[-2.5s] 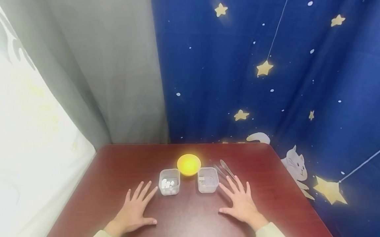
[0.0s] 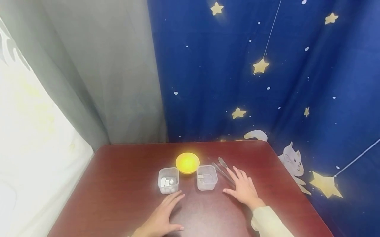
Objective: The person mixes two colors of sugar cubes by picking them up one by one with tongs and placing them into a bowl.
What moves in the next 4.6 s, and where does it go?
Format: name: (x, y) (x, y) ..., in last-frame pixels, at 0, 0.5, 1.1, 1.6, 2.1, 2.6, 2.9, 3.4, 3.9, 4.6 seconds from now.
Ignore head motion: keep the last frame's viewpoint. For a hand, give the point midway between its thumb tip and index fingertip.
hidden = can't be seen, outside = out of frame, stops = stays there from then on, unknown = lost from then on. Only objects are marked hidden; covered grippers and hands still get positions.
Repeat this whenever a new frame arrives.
left hand: (180, 212) (186, 207) (191, 202) (194, 192) (193, 192) (195, 187) (196, 184) (198, 180) (199, 177) (199, 176)
right hand: (222, 180) (224, 177) (225, 176) (225, 176) (226, 180) (228, 178) (230, 178) stops

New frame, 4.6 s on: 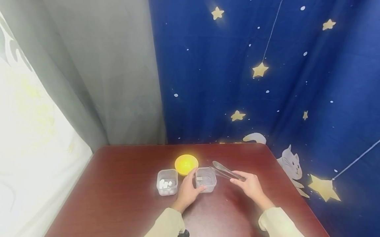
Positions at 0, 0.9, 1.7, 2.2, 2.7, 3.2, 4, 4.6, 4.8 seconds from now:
metal tongs: (225, 171) (216, 178) (213, 180) (212, 181) (214, 181) (217, 181) (214, 170) (210, 162) (210, 163)
brown sugar cube: hidden hidden hidden hidden (200, 179) (201, 176) (201, 162) (195, 153) (188, 170)
right hand: (228, 177) (219, 182) (215, 182) (214, 182) (216, 183) (219, 186) (216, 176) (211, 167) (211, 168)

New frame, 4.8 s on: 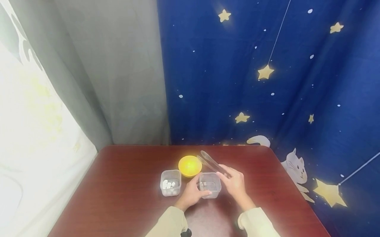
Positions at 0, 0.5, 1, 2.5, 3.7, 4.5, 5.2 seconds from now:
metal tongs: (214, 165) (218, 170) (219, 176) (219, 182) (217, 182) (221, 183) (225, 182)
right hand: (215, 170) (220, 175) (221, 181) (225, 186) (220, 183) (223, 186) (229, 187)

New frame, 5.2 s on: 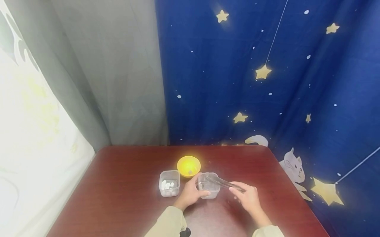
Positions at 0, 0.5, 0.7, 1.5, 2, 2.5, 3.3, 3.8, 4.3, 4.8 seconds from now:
metal tongs: (223, 182) (222, 176) (221, 173) (214, 162) (215, 165) (219, 171) (220, 180) (217, 182) stops
brown sugar cube: (207, 178) (206, 168) (205, 164) (197, 153) (188, 170) stops
right hand: (227, 187) (227, 182) (225, 179) (218, 168) (220, 171) (224, 177) (225, 184) (222, 184) (220, 183) (218, 181)

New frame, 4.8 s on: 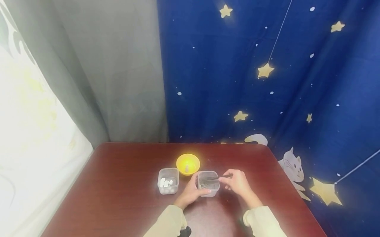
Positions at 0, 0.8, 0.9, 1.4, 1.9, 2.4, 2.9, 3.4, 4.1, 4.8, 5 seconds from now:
metal tongs: (214, 179) (214, 180) (214, 180) (214, 180) (214, 180) (214, 182) (215, 180) (215, 181) (217, 181) (221, 180) (222, 177)
brown sugar cube: hidden hidden hidden hidden hidden hidden hidden (204, 181) (202, 179) (205, 175) (205, 171)
right hand: (218, 180) (219, 181) (218, 181) (218, 181) (218, 181) (218, 182) (217, 183) (216, 183) (220, 184) (225, 184) (226, 181)

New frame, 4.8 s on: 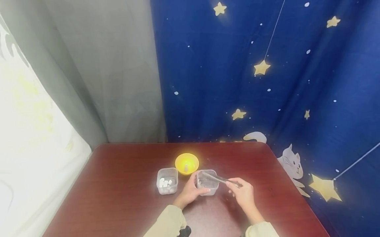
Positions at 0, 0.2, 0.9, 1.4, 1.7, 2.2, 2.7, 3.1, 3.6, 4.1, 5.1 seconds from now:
metal tongs: (220, 179) (220, 176) (213, 163) (209, 151) (208, 149) (211, 160) (214, 169) (218, 175) (216, 178) stops
brown sugar cube: (204, 174) (204, 170) (198, 155) (193, 145) (193, 149) (188, 167) stops
right hand: (224, 182) (225, 180) (219, 168) (216, 157) (215, 155) (217, 165) (220, 173) (226, 178) (224, 178) (220, 179) (218, 179)

